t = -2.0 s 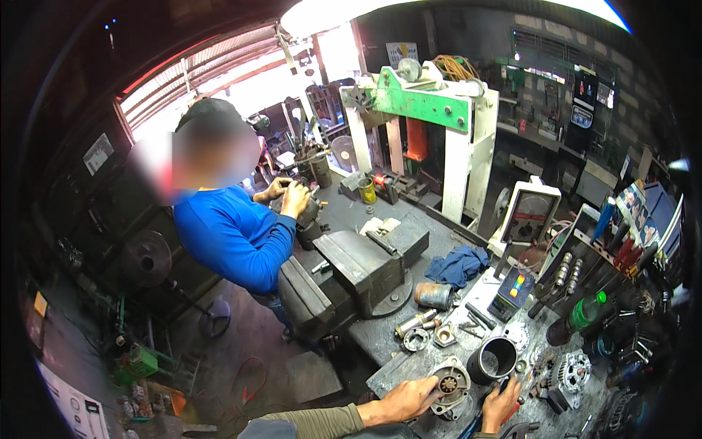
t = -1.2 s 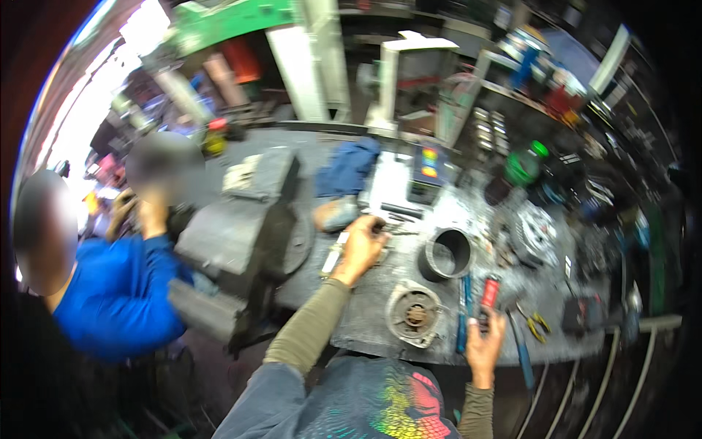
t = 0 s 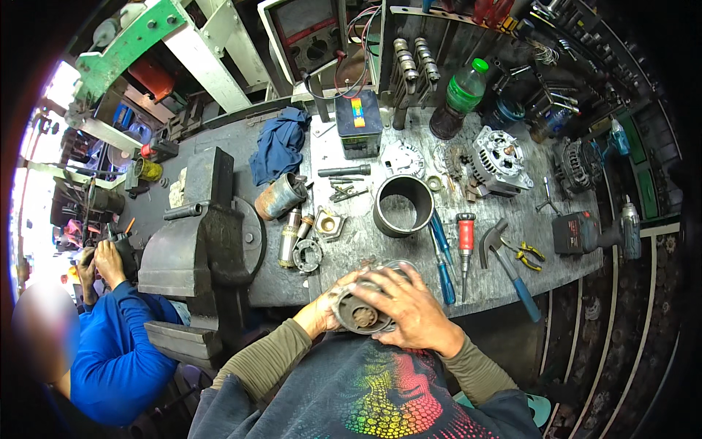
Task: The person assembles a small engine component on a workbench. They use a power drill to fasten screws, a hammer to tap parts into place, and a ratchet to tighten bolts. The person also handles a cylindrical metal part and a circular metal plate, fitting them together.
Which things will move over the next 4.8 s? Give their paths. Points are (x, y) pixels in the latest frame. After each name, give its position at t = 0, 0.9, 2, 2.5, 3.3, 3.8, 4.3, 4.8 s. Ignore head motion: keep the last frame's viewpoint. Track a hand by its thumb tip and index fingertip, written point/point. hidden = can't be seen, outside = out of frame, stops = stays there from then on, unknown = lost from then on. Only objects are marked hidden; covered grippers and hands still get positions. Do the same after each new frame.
aluminium starter gear housing: (363, 308) (296, 268) (392, 281) (386, 274) (377, 264) (396, 263) stops
grey starter solenoid housing: (386, 274) (293, 206) (409, 256) (392, 258) (412, 251) (447, 226) (468, 230) (457, 236)
dark steel cylindrical sleeve: (403, 205) (392, 231) hidden hidden hidden hidden hidden hidden
round pinion clutch drive: (363, 316) (304, 283) hidden hidden hidden (380, 266) stops
left hand: (356, 270)/(376, 274) (256, 229)/(286, 208) (388, 282)/(382, 226) (399, 287)/(387, 233) (396, 284)/(382, 228) (400, 282)/(393, 235) (394, 285)/(389, 239) (391, 287)/(387, 235)
right hand: (378, 338)/(353, 284) (409, 237)/(415, 245) (411, 288)/(447, 233) (398, 281)/(400, 225) (403, 285)/(412, 225) (443, 257)/(449, 209) (484, 227)/(465, 210) (455, 230)/(446, 225)

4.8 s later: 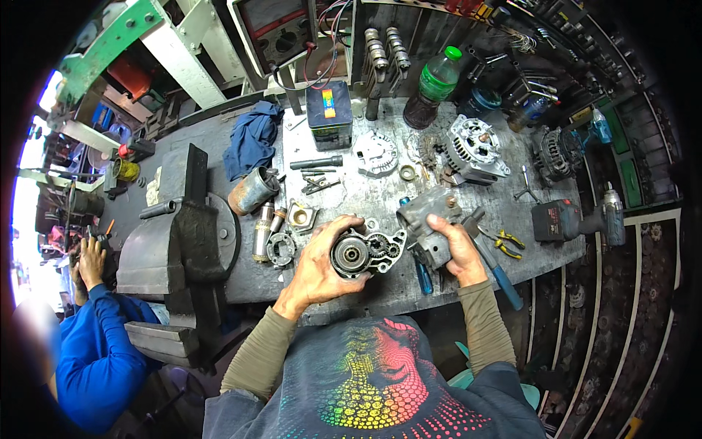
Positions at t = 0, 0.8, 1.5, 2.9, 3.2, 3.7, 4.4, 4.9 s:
aluminium starter gear housing: (369, 250) (367, 258) (365, 272) (308, 269) (319, 275) (322, 265) (352, 244) (365, 241)
grey starter solenoid housing: (432, 225) (417, 215) stops
round pinion clutch drive: (350, 255) (348, 264) (348, 283) (283, 287) (296, 292) (303, 280) (341, 260) (366, 252)
small steel idler gears: (383, 247) (385, 255) (383, 271) (318, 266) (330, 271) (335, 260) (364, 240) hidden
left hand: (365, 278)/(358, 225) (364, 284)/(350, 231) (364, 298)/(349, 248) (321, 299)/(287, 253) (327, 302)/(299, 261) (327, 290)/(302, 253) (358, 275)/(337, 231) (369, 263)/(363, 225)
right hand: (430, 219)/(421, 215) (413, 228)/(436, 224) (383, 297)/(384, 249) (383, 260)/(384, 245) (383, 251)/(384, 244) (388, 229)/(395, 218) (362, 230)/(367, 200) (363, 272)/(373, 232)

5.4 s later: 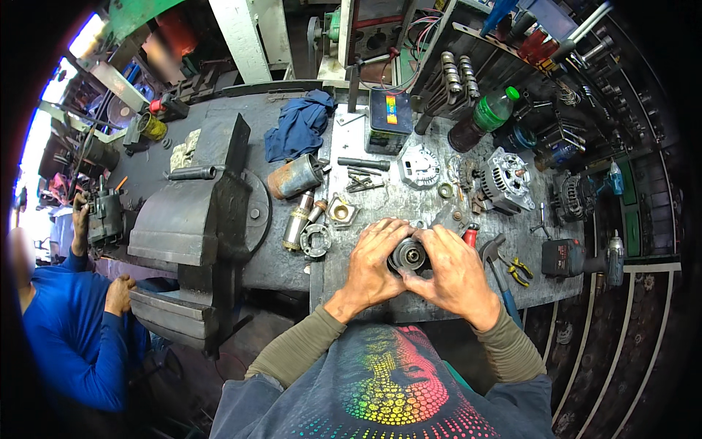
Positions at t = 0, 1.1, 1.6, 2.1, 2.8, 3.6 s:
aluminium starter gear housing: (410, 244) (412, 251) (410, 249) (403, 248) (458, 174) (310, 227)
round pinion clutch drive: (410, 256) (438, 300) hidden hidden hidden hidden
left hand: (406, 266)/(408, 228) (408, 282)/(398, 222) (402, 277)/(392, 222) (404, 283)/(397, 215) (466, 194)/(454, 153) (271, 209)/(301, 177)
right hand: (406, 276)/(419, 232) (428, 312)/(449, 294) (410, 273)/(427, 267) (427, 227)/(415, 224) (437, 174)/(412, 146) (357, 169)/(360, 165)

